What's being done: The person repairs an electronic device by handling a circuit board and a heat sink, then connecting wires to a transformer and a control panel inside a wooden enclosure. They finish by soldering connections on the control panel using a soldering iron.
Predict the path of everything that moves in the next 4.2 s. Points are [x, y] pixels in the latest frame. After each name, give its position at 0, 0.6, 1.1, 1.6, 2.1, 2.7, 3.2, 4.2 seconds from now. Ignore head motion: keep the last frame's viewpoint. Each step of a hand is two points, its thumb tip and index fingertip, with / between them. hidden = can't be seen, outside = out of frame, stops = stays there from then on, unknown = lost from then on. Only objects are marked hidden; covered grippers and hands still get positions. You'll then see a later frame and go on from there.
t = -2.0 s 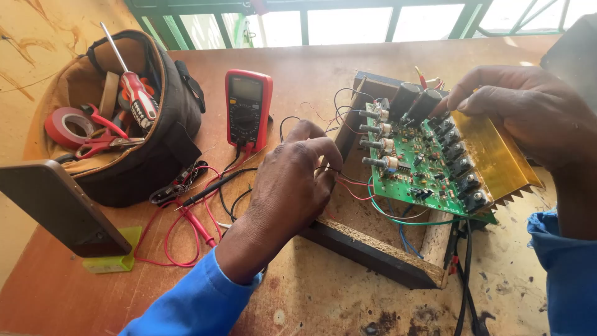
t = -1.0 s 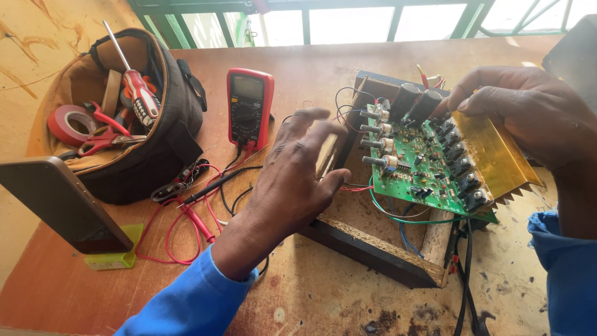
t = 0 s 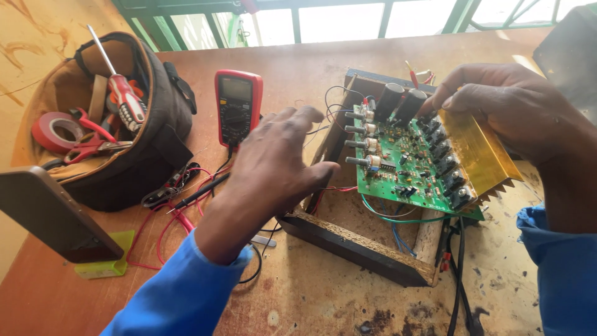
green circuit board with gold heat sink: [422, 157] [428, 157] [416, 162] [398, 176] [384, 190] [373, 195] [366, 195] [378, 206]
thin red and black wires: [338, 189] [335, 182] [332, 175] [314, 193] [291, 182] [289, 182] [292, 179] [311, 203]
left hand: [338, 168]/[322, 120] [357, 192]/[363, 203] [328, 172]/[304, 183] [310, 182]/[293, 190] [304, 192]/[293, 190] [308, 193]/[297, 182] [306, 189]/[300, 180] [310, 209]/[292, 211]
right hand: [452, 108]/[432, 113] [454, 105]/[432, 113] [456, 109]/[427, 121] [429, 115]/[418, 134] [408, 130]/[415, 148] [400, 146]/[406, 166] [386, 153]/[385, 153] [427, 246]/[411, 208]

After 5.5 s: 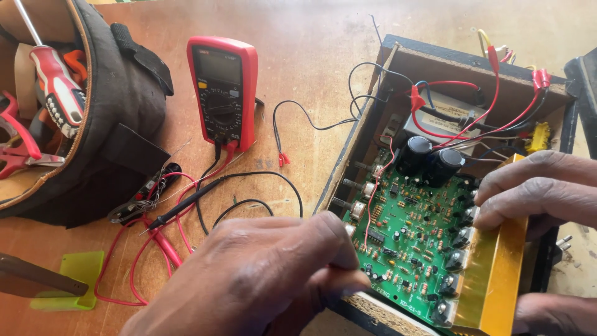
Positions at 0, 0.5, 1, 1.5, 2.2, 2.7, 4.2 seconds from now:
green circuit board with gold heat sink: [429, 238] [416, 238] [415, 242] [411, 241] [409, 242] [408, 237] [407, 242]
thin red and black wires: hidden [318, 250] [316, 248] [314, 238] [312, 239] [293, 251] [301, 255]
left hand: [362, 280]/[330, 277] [347, 261]/[329, 250] [347, 256]/[332, 248] [346, 247]/[338, 246] [338, 247]/[333, 255] [331, 260]/[333, 270] [348, 268]/[343, 275]
right hand: [506, 311]/[476, 227] [479, 323]/[457, 236] [458, 310]/[443, 229] [456, 307]/[440, 223] [456, 296]/[440, 216] [465, 291]/[427, 226] [449, 293]/[459, 246]

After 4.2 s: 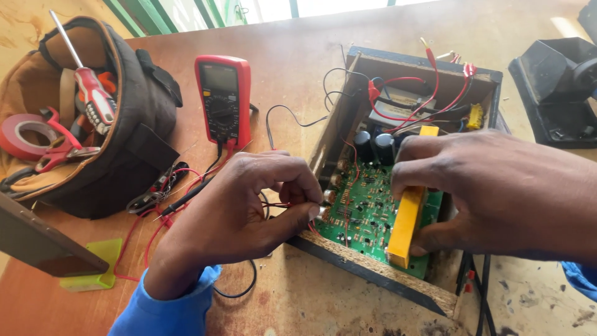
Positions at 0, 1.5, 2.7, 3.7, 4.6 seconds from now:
green circuit board with gold heat sink: [375, 205] [375, 207] [375, 204] [381, 206] [385, 183]
thin red and black wires: [285, 204] [290, 231] [256, 282] stops
left hand: [319, 208]/[315, 214] [326, 177]/[309, 176] [314, 168]/[309, 174] [314, 163]/[311, 154] [379, 173]/[341, 205]
right hand: [416, 249]/[420, 209] [411, 290]/[399, 214] unknown

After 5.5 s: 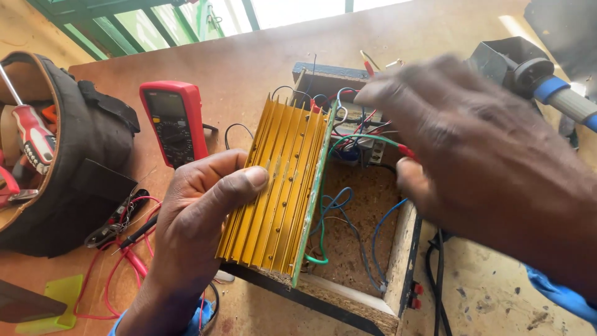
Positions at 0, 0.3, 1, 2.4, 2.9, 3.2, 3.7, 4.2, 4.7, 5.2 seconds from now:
green circuit board with gold heat sink: [285, 191] [281, 185] [283, 189] [295, 189] [310, 193] [310, 194] [306, 197] [314, 202] [334, 210] [339, 210]
green wire with red tip: [368, 137] [362, 142] [343, 156] hidden [384, 158] [389, 166] [401, 181] [445, 199] [425, 159] [425, 159]
blue and brown wires: [340, 205] [340, 205] [333, 217] [347, 214] [383, 195] [373, 199] [378, 238] [374, 298] [361, 302] [361, 302]
left hand: [257, 173]/[280, 187] [251, 171]/[269, 190] [262, 174]/[273, 196] [276, 176]/[271, 205] [297, 187]/[243, 227] [295, 187]/[247, 225] [295, 190]/[247, 229] [311, 197]/[271, 234] [342, 218]/[314, 232] [345, 218]/[315, 230]
right hand: [404, 164]/[366, 105] [333, 275]/[304, 173] [326, 241]/[317, 239] [371, 212]/[337, 173] [371, 180]/[401, 170] [366, 179]/[381, 155] [411, 260]/[374, 217] [493, 331]/outside [479, 194]/[483, 199] [407, 155]/[393, 153]

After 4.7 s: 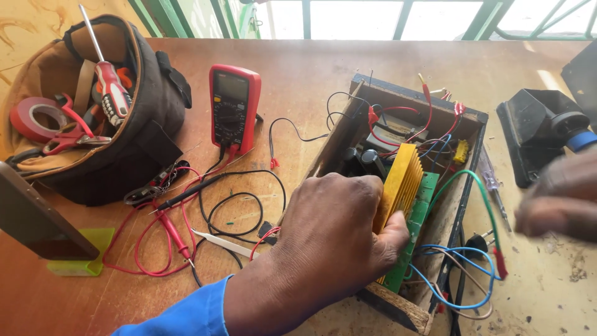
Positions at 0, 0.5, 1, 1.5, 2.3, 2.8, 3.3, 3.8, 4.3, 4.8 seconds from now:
green circuit board with gold heat sink: [394, 207] [397, 208] [397, 211] [399, 209] [374, 224] [355, 216] [346, 206] [354, 214] [353, 212] [364, 223]
left hand: [400, 215]/[367, 225] [402, 217]/[367, 223] [403, 218]/[370, 225] [414, 233]/[384, 228] [379, 201]/[362, 190] [310, 183]/[318, 176] [315, 186]/[318, 202] [314, 181]/[317, 193] [312, 182]/[314, 195] [303, 192]/[298, 209]
right hand: [525, 218]/[522, 227] [455, 174]/[441, 170] [451, 164]/[430, 168] [454, 158]/[423, 157] [403, 237]/[387, 217] [398, 242]/[386, 235] [392, 232]/[378, 222] [391, 240]/[382, 235] [400, 220]/[390, 207] [459, 185]/[469, 159]

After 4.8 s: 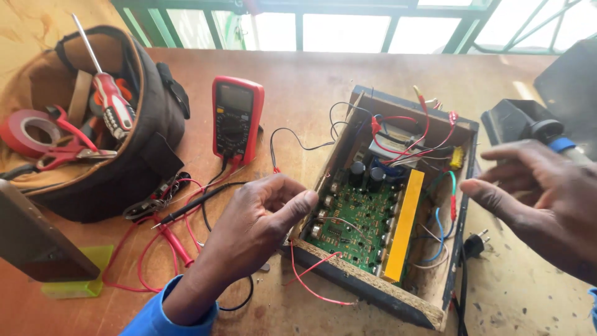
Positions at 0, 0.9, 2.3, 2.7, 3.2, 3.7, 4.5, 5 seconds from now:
green circuit board with gold heat sink: [368, 219] [368, 219] [385, 198] [389, 207] [383, 203] [388, 211] stops
left hand: [315, 197]/[308, 213] outside/[366, 289] [360, 158]/[361, 173] [354, 158]/[352, 162] [338, 134]/[349, 131] [324, 173]/[339, 169] [338, 196]/[324, 195] [345, 172]/[328, 181]
right hand: [458, 185]/[464, 160] [406, 135]/[402, 148] [399, 196]/[402, 185] [418, 214]/[404, 194] [413, 201]/[396, 187] [410, 201]/[404, 191] [409, 199]/[413, 200] [407, 197]/[412, 192]

